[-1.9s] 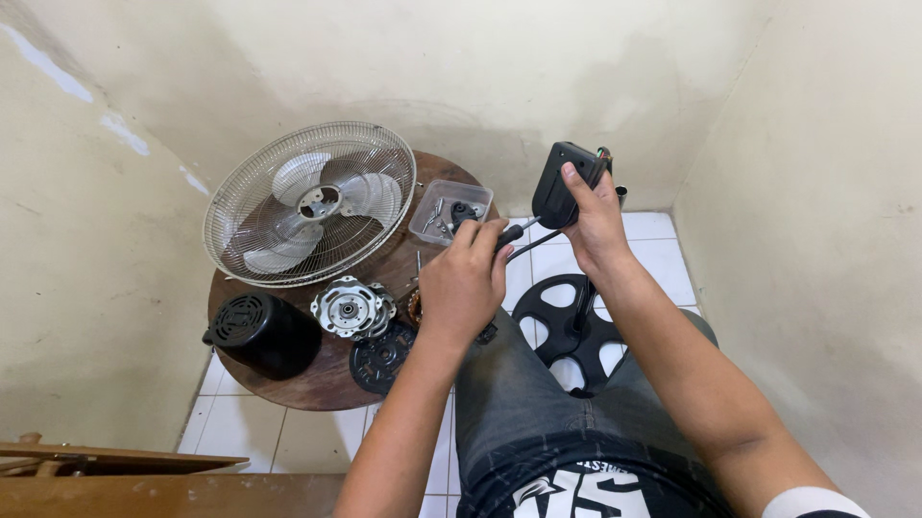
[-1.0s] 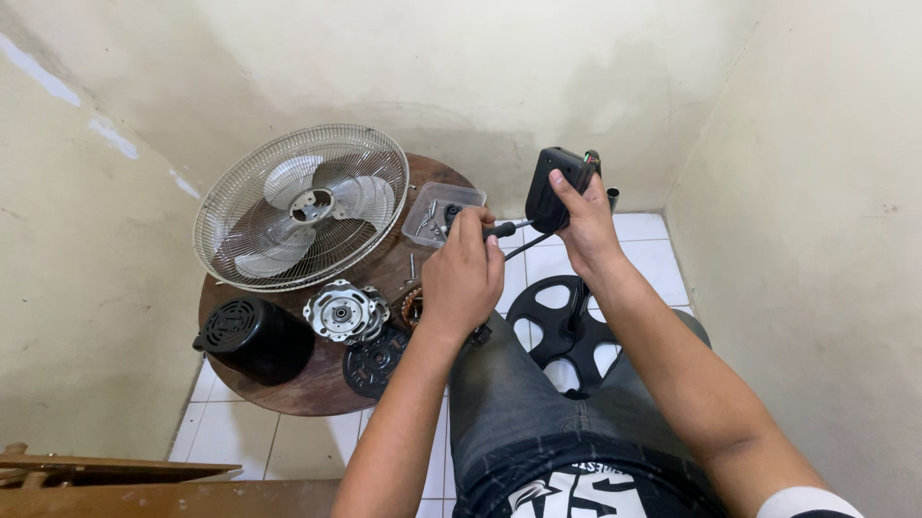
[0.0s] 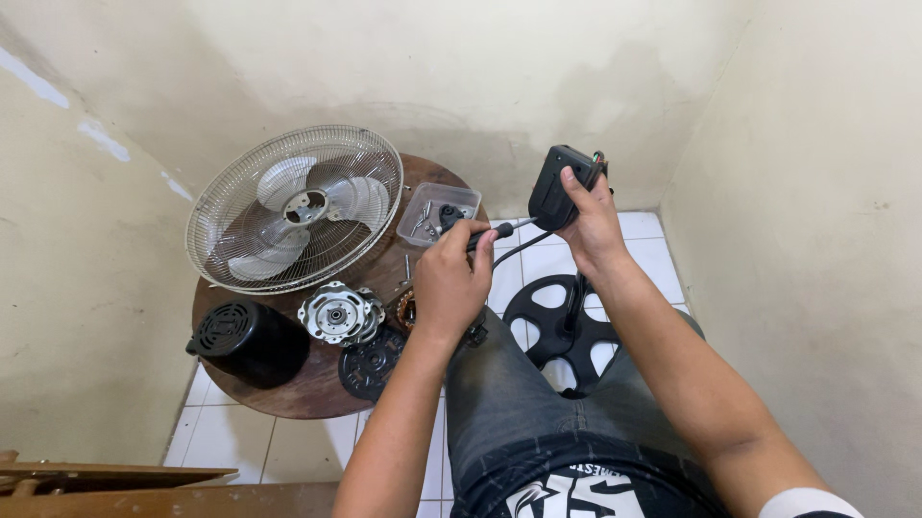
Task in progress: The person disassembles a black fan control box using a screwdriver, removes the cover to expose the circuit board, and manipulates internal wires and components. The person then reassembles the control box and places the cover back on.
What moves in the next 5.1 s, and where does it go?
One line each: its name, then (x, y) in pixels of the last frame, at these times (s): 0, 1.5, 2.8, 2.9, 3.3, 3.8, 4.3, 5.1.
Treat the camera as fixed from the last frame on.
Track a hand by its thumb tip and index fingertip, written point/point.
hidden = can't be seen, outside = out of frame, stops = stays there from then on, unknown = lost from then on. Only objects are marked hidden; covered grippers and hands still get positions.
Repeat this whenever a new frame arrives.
black control box with circuit board: (572, 189) (518, 211) (472, 238) (472, 238) (466, 238) (469, 241) (487, 242) (500, 247)
black control box cover: (555, 184) (501, 209) (442, 227) (441, 228) (429, 241) (422, 257) (441, 239) (455, 234)
black-handled screwdriver: (498, 232) (486, 216) (428, 236) (428, 237) (413, 247) (411, 242) (426, 238) (430, 231)
left hand: (493, 235)/(484, 232) (521, 234)/(479, 199) (456, 240)/(439, 230) (455, 241)/(438, 233) (446, 259)/(412, 237) (440, 280)/(403, 260) (457, 261)/(420, 239) (473, 254)/(435, 234)
right hand: (568, 169)/(564, 160) (545, 179)/(510, 161) (482, 201)/(462, 200) (482, 203)/(462, 203) (478, 203)/(461, 203) (469, 220)/(465, 209) (491, 218)/(485, 216) (505, 223)/(496, 225)

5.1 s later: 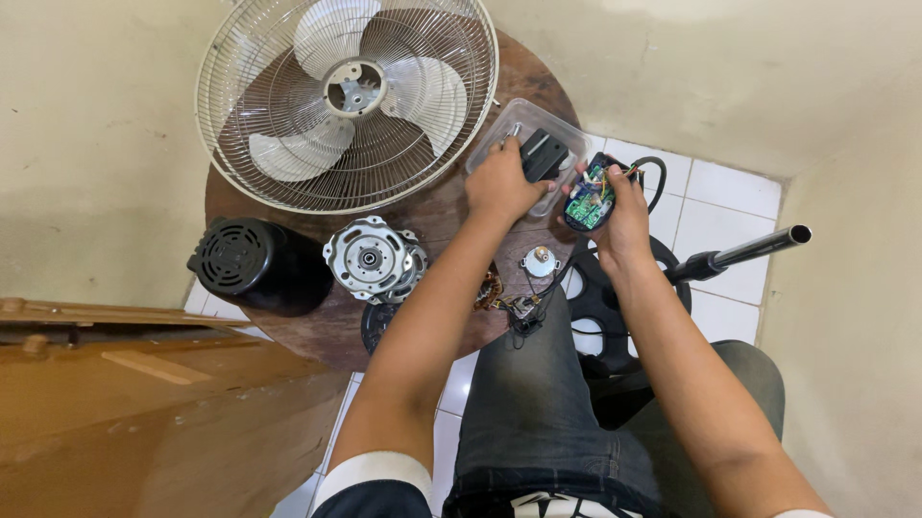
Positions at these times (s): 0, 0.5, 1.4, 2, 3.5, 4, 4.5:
black control box with circuit board: (594, 194) (599, 199) (600, 201) (606, 201) (695, 337) (690, 358) (691, 341)
black control box cover: (542, 155) (542, 157) (547, 163) (549, 163) (586, 293) stops
black-handled screwdriver: (511, 140) (516, 142) (511, 141) (530, 149) (666, 287) (683, 293) (662, 280)
left hand: (554, 188)/(516, 144) (547, 182)/(513, 151) (548, 193)/(516, 149) (549, 166)/(516, 140) (697, 333)/(687, 288) (688, 322)/(702, 285) (661, 292)/(673, 266)
right hand: (615, 168)/(598, 163) (622, 172)/(602, 168) (626, 174)/(603, 170) (638, 173)/(611, 170) (721, 321)/(697, 288) (715, 342)/(676, 310) (712, 334)/(685, 289)

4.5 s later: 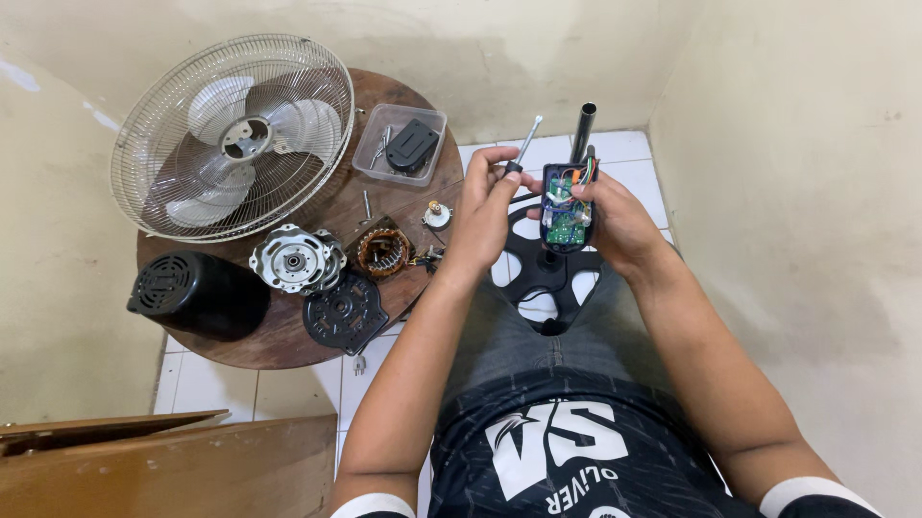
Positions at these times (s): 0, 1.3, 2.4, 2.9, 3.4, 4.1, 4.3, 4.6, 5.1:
black control box with circuit board: (566, 206) (572, 166) (577, 149) (571, 151) stops
black-handled screwdriver: (516, 163) (540, 229) hidden hidden hidden hidden hidden hidden hidden
left hand: (518, 171)/(520, 151) (538, 243)/(536, 224) (534, 200)/(552, 174) (552, 199)/(543, 191) (542, 195)/(527, 184) (548, 204)/(533, 187) (539, 210)/(535, 175) (554, 199)/(534, 192) (547, 205)/(548, 177)
right hand: (573, 189)/(545, 170) (592, 145)/(581, 106) (593, 127)/(587, 94) (584, 129)/(578, 99) (575, 129)/(568, 98) (582, 130)/(573, 100) stops

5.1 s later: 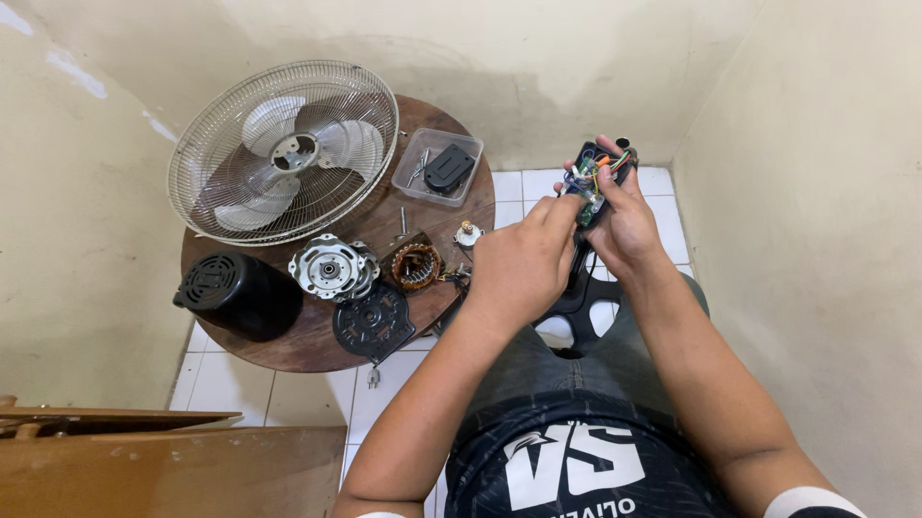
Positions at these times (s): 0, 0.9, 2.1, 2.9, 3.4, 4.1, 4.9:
left hand: (573, 230)/(575, 204) (568, 233)/(558, 196) (568, 219)/(551, 211) (564, 222)/(551, 206) (562, 223)/(549, 215) (570, 224)/(558, 216) (562, 215)/(553, 204)

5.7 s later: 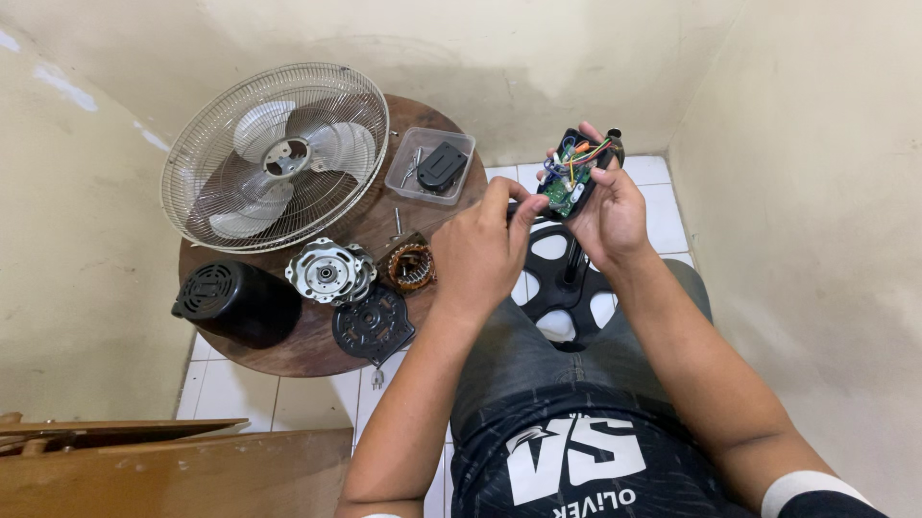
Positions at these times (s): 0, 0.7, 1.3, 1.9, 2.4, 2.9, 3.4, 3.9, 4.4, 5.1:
black-handled screwdriver: (519, 209) (532, 211) (541, 218) (539, 222) (546, 226) (548, 228) (550, 223) (548, 213) stops
left hand: (538, 203)/(518, 203) (537, 213)/(542, 179) (540, 229)/(524, 230) (544, 232)/(513, 240) (544, 240)/(523, 241) (541, 246)/(537, 233) (541, 243)/(542, 223) (543, 235)/(539, 215) stops
right hand: (598, 171)/(581, 124) (610, 170)/(579, 126) (618, 169)/(592, 121) (612, 162)/(581, 128) (604, 160)/(572, 133) (594, 160)/(564, 135) (597, 158)/(564, 133) (592, 159)/(561, 132) stops

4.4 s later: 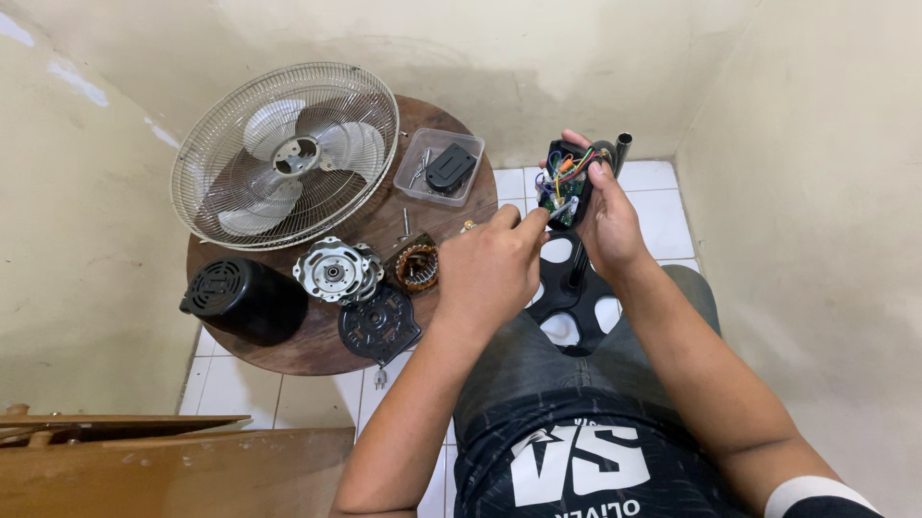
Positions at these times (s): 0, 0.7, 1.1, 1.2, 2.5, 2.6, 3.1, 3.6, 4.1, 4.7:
black-handled screwdriver: (552, 214) (550, 216) (537, 225) (534, 224) (532, 216) (523, 212) stops
left hand: (544, 238)/(543, 218) (544, 238)/(542, 217) (538, 240)/(528, 216) (528, 242)/(522, 219) (521, 223)/(508, 221) (511, 228)/(501, 201) (508, 218)/(511, 204) (503, 214)/(497, 185) (496, 224)/(499, 187) (503, 213)/(490, 191)
right hand: (596, 162)/(566, 135) (594, 162)/(562, 135) (589, 163)/(560, 137) (589, 164)/(561, 137) (565, 215)/(568, 127) (563, 215)/(570, 125) (561, 216)/(572, 132) (561, 222)/(570, 130) (580, 219)/(578, 125) (595, 206)/(577, 126)

